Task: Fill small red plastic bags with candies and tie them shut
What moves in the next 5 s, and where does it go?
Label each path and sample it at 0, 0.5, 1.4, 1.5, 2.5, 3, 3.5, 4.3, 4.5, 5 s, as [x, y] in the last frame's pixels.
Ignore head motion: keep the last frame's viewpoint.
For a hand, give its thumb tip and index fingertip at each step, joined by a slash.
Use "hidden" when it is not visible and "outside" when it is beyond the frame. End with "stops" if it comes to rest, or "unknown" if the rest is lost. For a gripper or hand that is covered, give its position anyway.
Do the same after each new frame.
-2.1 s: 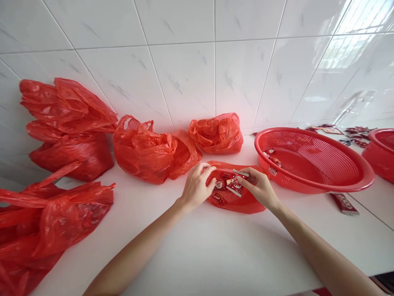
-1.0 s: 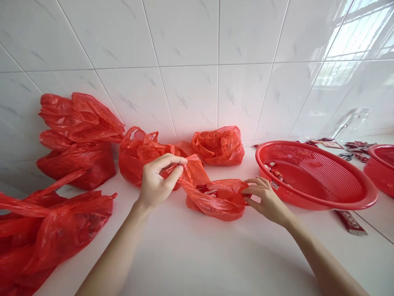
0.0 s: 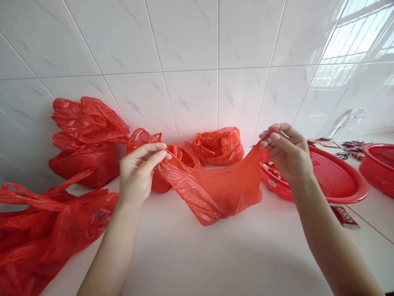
red plastic bag: [217, 192] [226, 192] [228, 185] [227, 183] [226, 182] [218, 178] [225, 190] [225, 190] [223, 188] [221, 186]
left hand: [167, 152]/[165, 147] [233, 160]/[232, 149] [195, 144]/[196, 134] [192, 144]/[191, 136] [202, 163]/[198, 140] [199, 146]/[196, 151] [225, 157]/[225, 156] [224, 156]/[216, 176] [225, 148]/[222, 174] [220, 151]/[221, 157]
right hand: [270, 135]/[272, 132] [235, 157]/[236, 145] [250, 142]/[242, 158] [252, 141]/[254, 160] [242, 144]/[240, 154] [249, 139]/[249, 151] [226, 156]/[229, 170] [233, 169]/[224, 166] [229, 167]/[223, 159] [233, 164]/[227, 165]

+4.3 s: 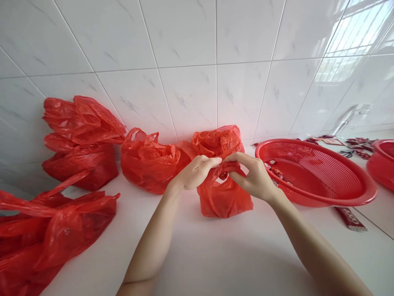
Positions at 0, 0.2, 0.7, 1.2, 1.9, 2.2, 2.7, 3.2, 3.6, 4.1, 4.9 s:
red plastic bag: [224, 194] [222, 192] [220, 190] [214, 192] [224, 189] [220, 201] [222, 196] [221, 197] [222, 189] [223, 191] outside
left hand: [222, 157]/[214, 179] [223, 149]/[221, 177] [219, 152]/[219, 158] [202, 169]/[201, 165] [231, 158]/[229, 162] [217, 145]/[218, 153] [210, 142]/[212, 148] [219, 149]/[217, 154] [228, 157]/[226, 153] [228, 157]/[224, 170] outside
right hand: [233, 171]/[223, 168] [229, 169]/[222, 160] [232, 166]/[227, 167] [247, 188]/[243, 196] [228, 164]/[229, 146] [210, 184]/[205, 174] [212, 181]/[211, 180] [214, 177]/[221, 181] [221, 168]/[218, 175] [220, 173]/[224, 179] [257, 159]/[253, 157]

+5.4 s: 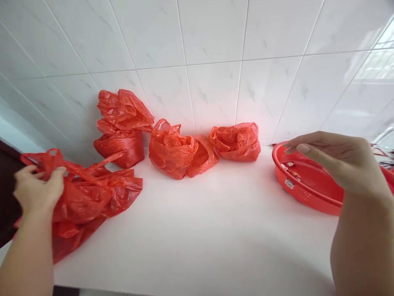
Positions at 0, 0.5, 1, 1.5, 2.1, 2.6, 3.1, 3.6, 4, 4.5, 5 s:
red plastic bag: hidden hidden [229, 137] [227, 130] [241, 128] [243, 188] [243, 189] [248, 196] [244, 195] [238, 183] [235, 188]
right hand: [296, 147]/[290, 148] [281, 171]/[278, 174] [255, 193]/[246, 190] [255, 194]/[245, 191] [252, 191]/[246, 186] [256, 186]/[252, 188] [268, 178]/[254, 173] [261, 183]/[257, 184] [260, 187]/[259, 187] [269, 179]/[266, 181] [248, 205]/[246, 183]

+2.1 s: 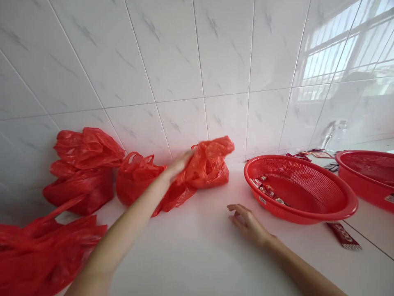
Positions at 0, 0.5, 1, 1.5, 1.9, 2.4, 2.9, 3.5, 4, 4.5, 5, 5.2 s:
red plastic bag: [209, 155] [221, 215] [221, 216] [226, 224] [223, 223] [216, 210] [215, 217] [221, 216] [218, 210] [223, 208] [223, 212] [219, 216]
left hand: [199, 150]/[202, 157] [227, 222]/[231, 225] unknown
right hand: [231, 216]/[226, 211] [234, 210]/[231, 212] [240, 200]/[230, 196] [235, 207]/[234, 207] [236, 211]/[236, 210] [244, 200]/[243, 202] [229, 234]/[223, 208] [244, 209]/[242, 200] [242, 208]/[239, 203] [238, 213]/[230, 196] [225, 227]/[210, 232] [228, 219]/[229, 228]

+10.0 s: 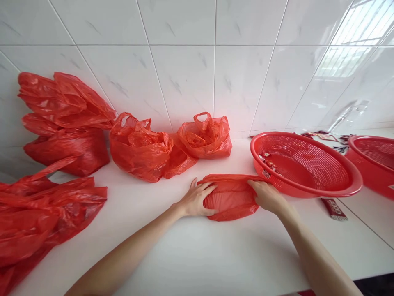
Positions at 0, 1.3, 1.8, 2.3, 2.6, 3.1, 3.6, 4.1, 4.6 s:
red plastic bag: [230, 197] [222, 190] stops
right hand: [262, 195]/[250, 194] [242, 186]/[234, 186] [241, 183]/[233, 183] [273, 164]/[269, 144] [283, 181]/[264, 156] [274, 174]/[259, 166] [273, 166]/[271, 165] [275, 177]/[264, 175] [268, 168]/[267, 167]

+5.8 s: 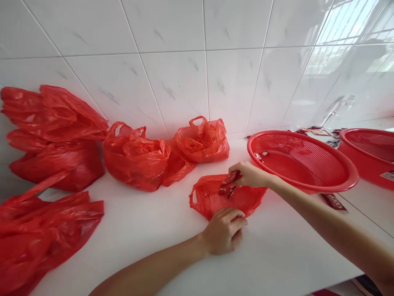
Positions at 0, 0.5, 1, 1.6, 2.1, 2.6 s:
bunch of red wrapped candies: [228, 184] [222, 198] [222, 198] [224, 196] [227, 198] [230, 194]
left hand: [238, 227]/[247, 226] [239, 226]/[246, 227] [239, 226]/[245, 228] [217, 206]/[216, 202] [224, 200]/[220, 185] [221, 191]/[220, 181]
right hand: [235, 183]/[236, 183] [230, 189]/[222, 184] [235, 197]/[226, 182] [233, 199]/[223, 182] [234, 199]/[222, 183] [260, 189]/[252, 184]

